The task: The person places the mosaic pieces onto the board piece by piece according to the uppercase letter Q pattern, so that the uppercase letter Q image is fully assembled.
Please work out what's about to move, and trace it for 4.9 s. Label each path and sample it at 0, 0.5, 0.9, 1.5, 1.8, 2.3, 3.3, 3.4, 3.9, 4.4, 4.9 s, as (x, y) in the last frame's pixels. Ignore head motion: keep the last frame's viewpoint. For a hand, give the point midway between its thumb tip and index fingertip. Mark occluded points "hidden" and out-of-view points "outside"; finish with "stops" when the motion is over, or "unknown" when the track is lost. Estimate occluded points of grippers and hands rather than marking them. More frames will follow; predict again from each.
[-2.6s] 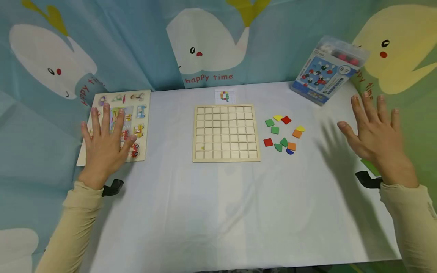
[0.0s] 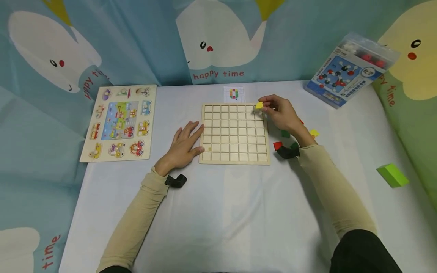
yellow quarter-circle mosaic piece: (259, 105) (234, 109) (226, 114) stops
red square mosaic piece: (302, 122) (302, 122) (302, 122) (302, 122) (302, 122) (302, 122) (302, 122) (302, 122) (298, 124) (298, 123) (290, 117)
right hand: (269, 104) (245, 108) (236, 113) (235, 115) (236, 117) (235, 117) (312, 122) (311, 123) (308, 123) (308, 123) (300, 118)

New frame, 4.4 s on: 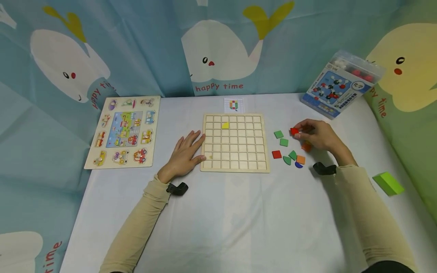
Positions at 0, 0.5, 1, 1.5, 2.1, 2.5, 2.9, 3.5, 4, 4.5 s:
red square mosaic piece: (294, 131) (287, 126) (274, 125) (260, 123) (248, 122) (241, 122) (236, 122) (235, 124) stops
right hand: (304, 132) (297, 127) (283, 125) (269, 123) (257, 122) (250, 122) (245, 123) (245, 125) stops

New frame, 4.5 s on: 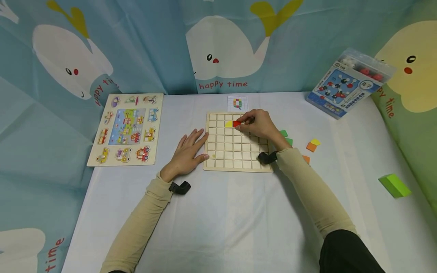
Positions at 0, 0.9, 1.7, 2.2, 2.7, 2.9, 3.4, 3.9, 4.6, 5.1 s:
yellow quarter-circle mosaic piece: (315, 142) (315, 142) (315, 142) (315, 142) (315, 142) (315, 142) (313, 140) (307, 137) (302, 134) (301, 128)
right hand: (247, 125) (247, 125) (264, 121) (290, 125) (321, 138) (327, 142) (324, 144) (314, 138) (311, 135) (309, 128)

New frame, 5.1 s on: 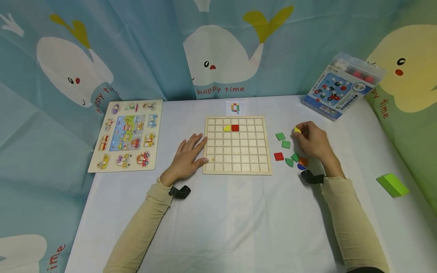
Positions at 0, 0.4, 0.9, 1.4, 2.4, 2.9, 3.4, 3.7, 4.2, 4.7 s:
yellow quarter-circle mosaic piece: (297, 130) (285, 127) (263, 125) (250, 125) (243, 127) stops
right hand: (305, 130) (291, 126) (271, 125) (257, 125) (251, 128) (251, 128) (251, 128) (257, 127) (286, 129) (290, 136)

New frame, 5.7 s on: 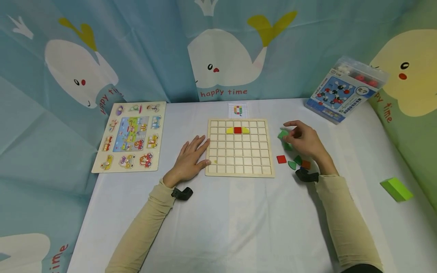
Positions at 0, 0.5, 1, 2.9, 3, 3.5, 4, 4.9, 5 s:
green square mosaic piece: (283, 134) (281, 131) (271, 132) (247, 137) stops
right hand: (293, 131) (288, 131) (279, 132) (258, 136) (258, 137) (258, 137) (258, 137) (281, 134) (286, 135)

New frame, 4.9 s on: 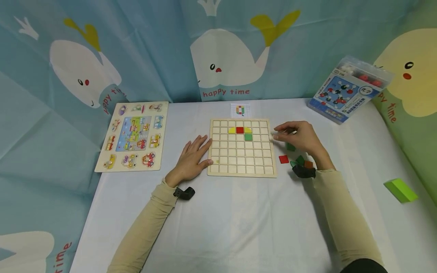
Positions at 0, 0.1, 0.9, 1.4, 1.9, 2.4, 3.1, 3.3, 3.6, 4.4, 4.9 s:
green square mosaic piece: (291, 147) (291, 147) (291, 146) (290, 142) (279, 142) (263, 142) (252, 144) stops
right hand: (283, 134) (288, 135) (299, 148) (298, 140) (288, 141) (272, 142) (261, 145) stops

